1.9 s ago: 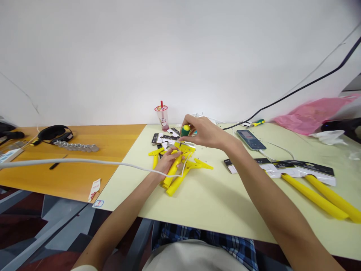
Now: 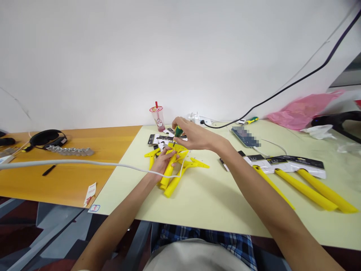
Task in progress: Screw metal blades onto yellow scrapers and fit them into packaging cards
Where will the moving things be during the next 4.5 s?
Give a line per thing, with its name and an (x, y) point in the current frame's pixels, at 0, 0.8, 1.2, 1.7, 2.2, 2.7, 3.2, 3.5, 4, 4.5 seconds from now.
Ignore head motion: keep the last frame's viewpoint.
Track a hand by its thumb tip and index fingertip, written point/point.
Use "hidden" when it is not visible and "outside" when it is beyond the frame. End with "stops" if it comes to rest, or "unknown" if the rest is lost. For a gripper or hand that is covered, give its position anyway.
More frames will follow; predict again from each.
green and yellow screwdriver: (178, 132) (176, 133) (176, 132) (178, 133) (179, 133) (179, 132) (175, 131) (173, 130) (186, 114) (186, 113)
yellow scraper with metal blade: (170, 165) (171, 165) (171, 165) (172, 165) (171, 166) (171, 165) (171, 166) (170, 163) (170, 158) (178, 110)
left hand: (177, 152)/(171, 149) (178, 151)/(172, 149) (179, 152)/(172, 149) (178, 152)/(173, 149) (178, 152)/(172, 150) (178, 152)/(172, 150) (179, 152)/(173, 149) (178, 150)/(172, 146) (175, 145)/(168, 143) (181, 101)/(171, 100)
right hand: (175, 138)/(174, 132) (173, 139)/(172, 133) (175, 139)/(171, 132) (175, 139)/(173, 133) (178, 139)/(174, 133) (177, 139)/(173, 132) (169, 140)/(180, 131) (165, 138)/(179, 130) (181, 122)/(188, 116) (187, 118)/(177, 108)

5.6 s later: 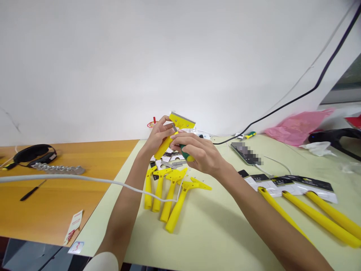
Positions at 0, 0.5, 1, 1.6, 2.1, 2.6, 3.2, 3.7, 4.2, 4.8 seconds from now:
green and yellow screwdriver: (184, 151) (184, 151) (186, 148) (192, 141) (205, 126) (205, 124) (188, 122) stops
yellow scraper with metal blade: (172, 134) (170, 137) (170, 137) (171, 135) (173, 125) (169, 122) (159, 118) (162, 119) (166, 121) (165, 120)
left hand: (179, 129)/(173, 123) (178, 132)/(176, 126) (177, 133)/(173, 127) (179, 129)/(172, 125) (181, 122)/(171, 120) (175, 122)/(169, 119) (166, 116)/(158, 114) (168, 116)/(160, 114) (172, 118)/(166, 117) (170, 117)/(165, 116)
right hand: (181, 149)/(180, 157) (180, 149)/(180, 157) (182, 146)/(178, 151) (182, 142)/(186, 145) (207, 119)/(217, 126) (211, 114)/(218, 122) (189, 128)/(194, 121) (187, 128)/(192, 121) (187, 130)/(188, 123) (187, 130)/(187, 123)

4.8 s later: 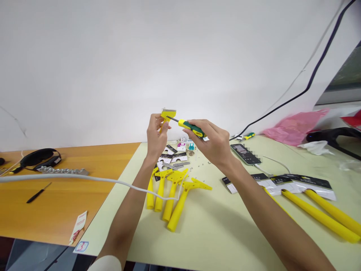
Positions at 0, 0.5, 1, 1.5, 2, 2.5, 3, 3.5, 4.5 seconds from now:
green and yellow screwdriver: (187, 126) (191, 126) (193, 123) (193, 123) (192, 123) (192, 122) (191, 122) (190, 122) (198, 117)
left hand: (171, 120)/(166, 119) (171, 119)/(163, 118) (176, 121)/(168, 120) (177, 121)/(169, 120) (176, 121)/(168, 121) (176, 120)/(167, 121) (172, 120)/(165, 119) (172, 119)/(164, 120) (166, 119)/(155, 118)
right hand: (187, 131)/(187, 125) (189, 128)/(191, 126) (192, 126)/(193, 122) (192, 126)/(192, 122) (192, 126)/(191, 122) (192, 126)/(193, 122) (193, 127)/(192, 121) (192, 127)/(192, 121) (199, 121)/(200, 117)

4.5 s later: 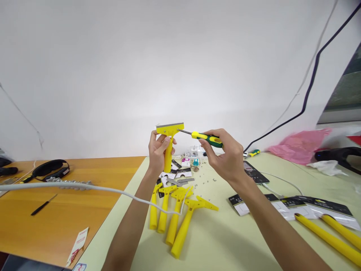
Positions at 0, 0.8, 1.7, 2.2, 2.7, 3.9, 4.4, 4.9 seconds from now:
green and yellow screwdriver: (201, 136) (201, 138) (209, 132) (206, 137) (203, 145) (272, 121) (269, 120) (274, 119)
yellow scraper with metal blade: (169, 143) (170, 143) (169, 139) (168, 147) (187, 153) (249, 138) (246, 138) (239, 135)
black and white folding packaging card: hidden hidden hidden hidden (156, 173) (156, 173) (157, 174) (180, 152)
left hand: (173, 137)/(163, 136) (174, 139)/(166, 138) (175, 143)/(175, 133) (174, 137)/(171, 132) (187, 140)/(186, 139) (169, 176)/(163, 166) (161, 174)/(159, 165) (176, 156)/(177, 159)
right hand: (203, 140)/(204, 136) (201, 140)/(203, 137) (209, 133)/(213, 132) (206, 133)/(201, 136) (190, 146)/(199, 150) (248, 125)/(256, 127) (245, 125)/(254, 127) (251, 122)/(260, 124)

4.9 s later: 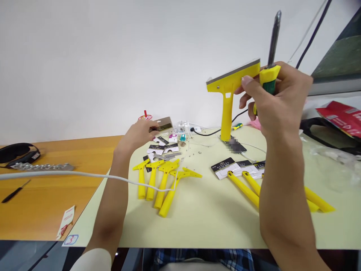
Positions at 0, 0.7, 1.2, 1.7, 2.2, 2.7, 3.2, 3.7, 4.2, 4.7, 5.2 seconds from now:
green and yellow screwdriver: (269, 78) (304, 76) (263, 85) (243, 93) (217, 107) (220, 104) (214, 107) (208, 110) (218, 103) (228, 98) (225, 99)
yellow scraper with metal blade: (228, 101) (219, 82) (202, 96) (195, 109) (187, 136) (180, 135) (180, 135) (177, 135) (181, 136) (182, 130) (175, 128)
black and white folding packaging card: (162, 124) (175, 124) (185, 121) (190, 120) (179, 115) (176, 108) (177, 112) (175, 113) (175, 109) (182, 101) (175, 99)
left hand: (161, 131)/(162, 134) (168, 133)/(175, 135) (173, 132)/(183, 134) (173, 132)/(187, 133) (178, 127)/(181, 126) (175, 111)/(168, 106) (176, 109)/(177, 109) (173, 110)/(171, 113) (175, 110)/(174, 111) (193, 120)/(191, 122) (177, 113)/(184, 117)
right hand: (243, 84)/(252, 86) (252, 72)/(280, 78) (224, 81)/(247, 90) (214, 93)/(229, 101) (199, 113)/(203, 119) (200, 114)/(211, 119) (198, 116)/(204, 123) (194, 114)/(205, 123) (191, 108)/(211, 109) (197, 102)/(219, 104) (199, 96)/(216, 109)

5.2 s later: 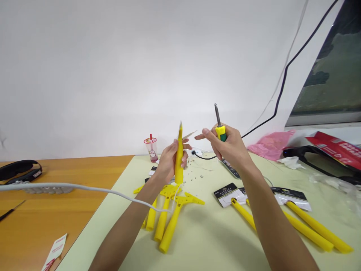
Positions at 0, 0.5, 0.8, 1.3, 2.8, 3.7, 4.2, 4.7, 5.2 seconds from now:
green and yellow screwdriver: (221, 132) (220, 134) (218, 139) (215, 138) (213, 137) (215, 138) (224, 157) (236, 170) (227, 158)
yellow scraper with metal blade: (180, 152) (176, 156) (171, 156) (181, 160) (184, 160) (199, 165) (218, 184) (225, 214) (225, 214)
black and white folding packaging card: (184, 135) (176, 141) (172, 141) (181, 143) (187, 142) (196, 143) (211, 165) (217, 194) (217, 194)
yellow scraper without blade: (140, 191) (140, 191) (140, 191) (140, 191) (140, 191) (140, 191) (140, 191) (140, 191) (138, 200)
left hand: (182, 140)/(188, 144) (177, 151)/(180, 158) (172, 153)/(174, 161) (184, 154)/(188, 160) (186, 155)/(192, 157) (205, 159)/(206, 155) (209, 172)/(205, 170) (195, 179)/(194, 177) (144, 203)/(140, 192)
right hand: (200, 130)/(214, 138) (196, 139)/(205, 139) (194, 151)/(209, 145) (194, 143)/(199, 139) (196, 144)/(201, 137) (202, 140)/(213, 143) (212, 162)/(222, 161) (228, 172)/(234, 174) (222, 160)/(226, 160)

